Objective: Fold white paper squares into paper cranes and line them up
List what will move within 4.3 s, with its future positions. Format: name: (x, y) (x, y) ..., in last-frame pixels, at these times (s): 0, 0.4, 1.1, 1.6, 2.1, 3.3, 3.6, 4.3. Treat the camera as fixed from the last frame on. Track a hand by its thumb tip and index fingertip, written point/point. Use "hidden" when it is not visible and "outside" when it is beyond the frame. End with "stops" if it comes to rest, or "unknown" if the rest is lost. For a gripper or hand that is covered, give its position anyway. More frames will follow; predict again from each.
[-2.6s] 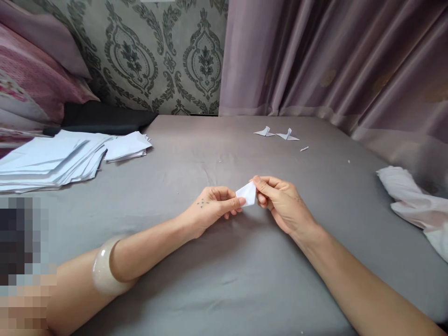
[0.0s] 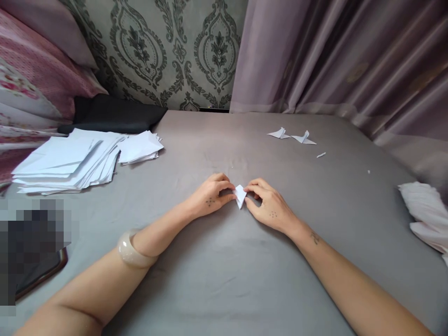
partly folded white paper crane: (240, 195) (240, 196) (240, 193) (240, 193) (241, 193) (239, 193) (243, 194) (248, 184)
left hand: (236, 196)/(237, 192) (234, 191)/(236, 191) (234, 191)/(235, 191) (235, 188)/(233, 192) (236, 188)/(239, 189) (229, 191)/(232, 192) (237, 192)/(235, 195) (248, 191)/(242, 190)
right hand: (248, 199)/(243, 193) (248, 192)/(242, 193) (246, 188)/(247, 194) (245, 189)/(246, 194) (247, 189)/(249, 188) (252, 199)/(239, 194) (252, 192)/(247, 182) (252, 188)/(250, 184)

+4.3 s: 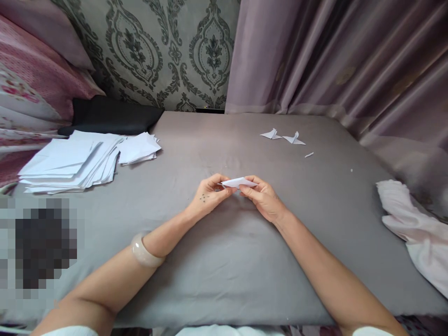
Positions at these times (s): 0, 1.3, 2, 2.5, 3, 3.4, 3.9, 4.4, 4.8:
partly folded white paper crane: (238, 183) (237, 199) (237, 199) (238, 198) (238, 199) (238, 198) (237, 198) (239, 197) (239, 182)
left hand: (238, 189)/(233, 188) (236, 207)/(235, 198) (232, 197)/(232, 199) (233, 197)/(231, 199) (233, 196)/(234, 193) (231, 205)/(241, 201) (222, 203)/(233, 203) (236, 197)/(231, 197) (233, 189)/(232, 187)
right hand: (241, 187)/(241, 183) (248, 205)/(237, 202) (243, 196)/(242, 200) (243, 195)/(242, 199) (242, 196)/(244, 193) (247, 204)/(238, 202) (254, 205)/(243, 207) (246, 197)/(246, 198) (245, 187)/(247, 184)

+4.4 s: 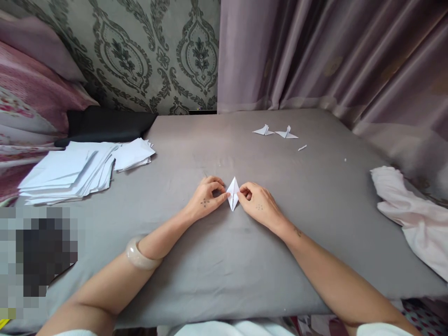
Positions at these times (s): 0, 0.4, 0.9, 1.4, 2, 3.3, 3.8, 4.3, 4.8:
partly folded white paper crane: (233, 194) (230, 179) (231, 184) (231, 194) (231, 192) (228, 190) (227, 190) (228, 190) (222, 183)
left hand: (229, 194)/(225, 195) (224, 186)/(223, 185) (225, 192)/(225, 184) (227, 199)/(228, 193) (224, 191)/(226, 189) (228, 191)/(224, 185) (228, 190)/(223, 182) (230, 189)/(225, 189) (225, 186)/(224, 186)
right hand: (240, 194)/(240, 195) (237, 183)/(239, 181) (235, 186)/(233, 185) (235, 194)/(232, 195) (235, 192)/(231, 193) (231, 197)/(226, 192) (229, 193)/(227, 191) (228, 189)/(230, 189) (219, 195)/(226, 199)

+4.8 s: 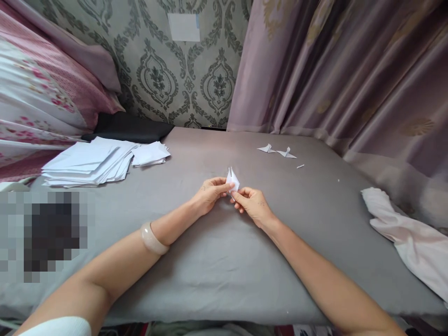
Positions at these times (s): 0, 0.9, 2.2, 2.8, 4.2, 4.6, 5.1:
partly folded white paper crane: (232, 183) (236, 190) (240, 194) (241, 199) (233, 195) stops
left hand: (236, 185)/(234, 186) (239, 191)/(239, 192) (243, 192)/(245, 194) (245, 193)/(247, 198) (226, 196)/(232, 196) (228, 194)/(232, 196) (228, 192)/(229, 195)
right hand: (230, 192)/(234, 198) (237, 187)/(237, 186) (240, 187)/(239, 192) (241, 182)/(244, 194) (240, 201)/(235, 197) (241, 200)/(235, 197) (238, 193)/(237, 197)

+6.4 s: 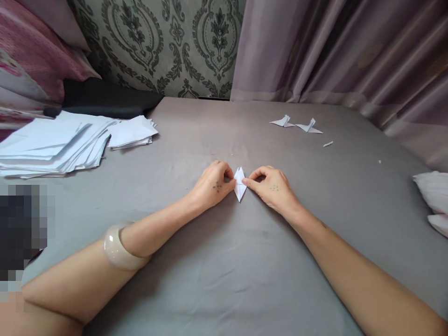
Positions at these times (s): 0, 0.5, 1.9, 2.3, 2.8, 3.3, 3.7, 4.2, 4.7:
partly folded white paper crane: (239, 184) (241, 186) (240, 185) (238, 185) (251, 167) (234, 167) (244, 182) (240, 184) (240, 181)
left hand: (233, 181)/(232, 181) (228, 192)/(235, 194) (226, 186)/(240, 188) (232, 183)/(235, 180) (249, 180)/(246, 173) (241, 173)/(236, 172) (237, 184)/(243, 181) (230, 185)/(234, 187) (235, 184)/(233, 188)
right hand: (245, 179)/(250, 183) (245, 181)/(237, 179) (249, 180)/(241, 176) (244, 188)/(247, 189) (253, 174)/(261, 171) (241, 185)/(249, 168) (253, 184)/(241, 179) (250, 188)/(241, 188) (247, 185)/(244, 192)

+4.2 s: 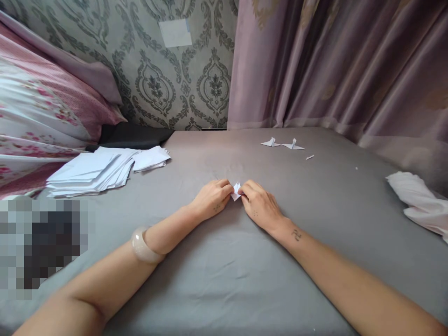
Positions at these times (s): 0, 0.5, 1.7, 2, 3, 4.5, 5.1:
left hand: (229, 193)/(233, 195) (232, 191)/(231, 196) (233, 191)/(226, 196) (232, 191)/(231, 191) (222, 197)/(232, 201) (234, 192)/(233, 196) (226, 190)/(231, 182)
right hand: (244, 194)/(238, 195) (242, 192)/(240, 198) (240, 192)/(245, 200) (241, 192)/(243, 194) (249, 201)/(241, 205) (241, 193)/(238, 196) (255, 187)/(248, 178)

